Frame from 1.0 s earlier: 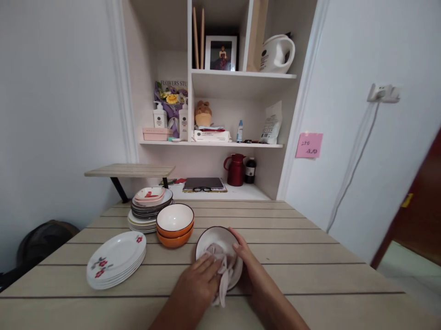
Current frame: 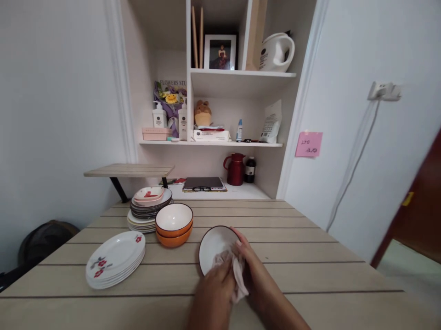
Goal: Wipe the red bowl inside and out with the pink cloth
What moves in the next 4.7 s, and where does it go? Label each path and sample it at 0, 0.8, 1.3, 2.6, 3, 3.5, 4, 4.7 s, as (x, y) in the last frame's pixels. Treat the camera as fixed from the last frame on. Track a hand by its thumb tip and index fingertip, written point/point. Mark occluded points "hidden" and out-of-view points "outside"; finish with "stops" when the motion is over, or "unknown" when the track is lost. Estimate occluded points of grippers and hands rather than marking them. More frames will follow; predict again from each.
red bowl with white inside: (221, 255) (214, 249) (218, 255) hidden (227, 254) (222, 254) stops
pink cloth: (234, 270) (223, 260) (219, 267) (222, 266) (230, 266) (235, 262) (219, 264) (230, 264)
left hand: (226, 285)/(241, 263) (223, 274)/(235, 257) (216, 276)/(224, 271) (220, 274)/(226, 269) (225, 278)/(235, 265) (230, 277)/(239, 256) (215, 277)/(225, 272) (232, 280)/(240, 255)

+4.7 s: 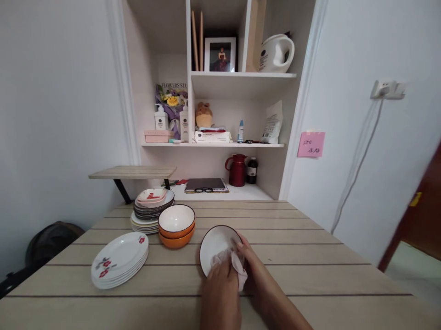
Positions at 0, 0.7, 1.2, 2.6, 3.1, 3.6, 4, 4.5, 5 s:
red bowl with white inside: (222, 255) (224, 255) (226, 255) (225, 260) (230, 260) (223, 256) stops
pink cloth: (232, 265) (225, 264) (233, 265) (225, 274) (234, 276) (233, 271) (239, 269) (239, 269) (224, 268)
left hand: (234, 281)/(242, 256) (219, 276)/(229, 264) (231, 284)/(240, 261) (227, 287)/(234, 280) (235, 285)/(240, 277) (229, 293)/(243, 269) (237, 288)/(245, 260) (234, 289)/(248, 264) (222, 276)/(230, 271)

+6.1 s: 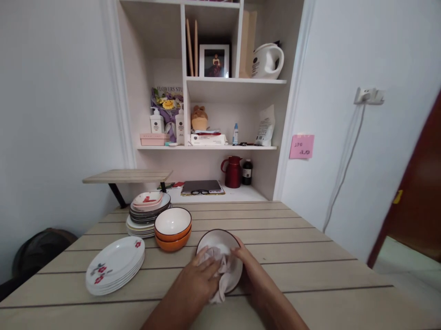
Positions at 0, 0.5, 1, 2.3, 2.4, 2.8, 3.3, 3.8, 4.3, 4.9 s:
red bowl with white inside: (219, 260) (220, 253) (217, 253) (225, 261) (225, 261) (221, 261) (220, 262) (219, 261) (220, 261) (216, 252)
pink cloth: (218, 270) (226, 267) (227, 263) (219, 263) (217, 261) (217, 261) (217, 261) (210, 256) (256, 235) (239, 243)
left hand: (221, 279)/(224, 278) (223, 282)/(232, 261) (227, 274)/(234, 250) (206, 264)/(219, 258) (199, 261)/(219, 251) (191, 268)/(211, 246) (190, 278)/(205, 245) (196, 277)/(206, 245) (209, 286)/(215, 250) (223, 275)/(222, 280)
right hand: (230, 248)/(225, 232) (236, 241)/(229, 231) (231, 244)/(225, 232) (235, 242)/(225, 246) (234, 244)/(223, 245) (229, 247)/(224, 237) (227, 248)/(219, 230) (215, 267)/(208, 264) (254, 239)/(249, 231) (247, 241)/(235, 235)

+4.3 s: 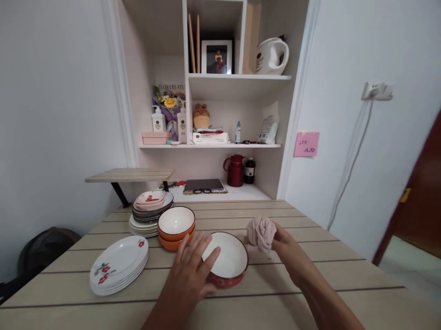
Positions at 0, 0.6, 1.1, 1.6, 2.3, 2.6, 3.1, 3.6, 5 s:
red bowl with white inside: (225, 260) (221, 251) (222, 247) (222, 248) (216, 253) (220, 250) (220, 248) (219, 251) (222, 252)
pink cloth: (261, 234) (244, 242) (235, 229) (233, 230) (220, 236) (235, 234) (239, 238) (233, 236) (230, 236)
left hand: (214, 285)/(220, 249) (228, 274)/(227, 280) (228, 264)/(227, 260) (226, 263)/(226, 259) (225, 264)/(223, 260) (229, 270)/(228, 270) (224, 275)/(225, 277) (227, 277)/(219, 285) (227, 274)/(225, 271)
right hand: (260, 238)/(254, 230) (254, 240)/(240, 234) (232, 226)/(230, 220) (231, 231)/(222, 224) (222, 251)/(216, 236) (232, 235)/(230, 225) (237, 233)/(232, 224) (231, 240)/(225, 229) (230, 241)/(223, 223)

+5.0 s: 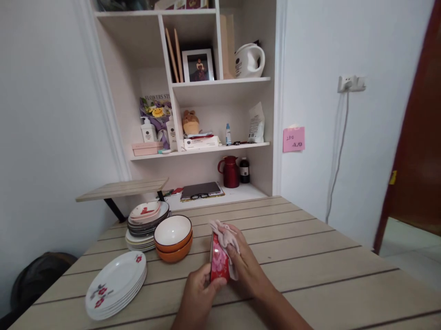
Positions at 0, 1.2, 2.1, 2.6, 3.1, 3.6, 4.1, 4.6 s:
red bowl with white inside: (220, 258) (221, 256) (220, 270) (222, 270) (225, 259) (225, 260) (221, 265) (221, 270)
pink cloth: (227, 241) hidden (220, 245) (220, 245) (238, 244) (233, 243) (223, 242) (221, 246)
left hand: (227, 281)/(225, 278) (221, 292)/(232, 278) (227, 291)/(226, 284) (228, 293)/(226, 289) (228, 296)/(230, 267) (227, 289)/(229, 288) (228, 284)/(227, 283) (227, 289)/(228, 287)

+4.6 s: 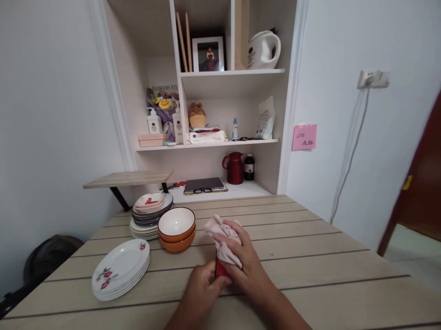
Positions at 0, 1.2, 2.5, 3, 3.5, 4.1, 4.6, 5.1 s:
red bowl with white inside: (223, 262) (223, 254) (221, 253) (221, 249) (219, 253) (218, 254) (218, 249) (218, 258)
pink cloth: (224, 239) (237, 238) (233, 239) (236, 238) (227, 243) (227, 243) (233, 241) (222, 240)
left hand: (228, 281)/(229, 278) (228, 283)/(225, 282) (228, 273)/(224, 271) (223, 275)/(224, 277) (225, 274)/(221, 279) (224, 275)/(222, 277) (219, 278)/(225, 272) (228, 271)/(221, 277)
right hand: (223, 256)/(215, 235) (241, 232)/(230, 219) (228, 239)/(224, 224) (237, 233)/(228, 220) (229, 241)/(222, 225) (225, 246)/(221, 227) (233, 235)/(228, 222) (225, 248)/(220, 235)

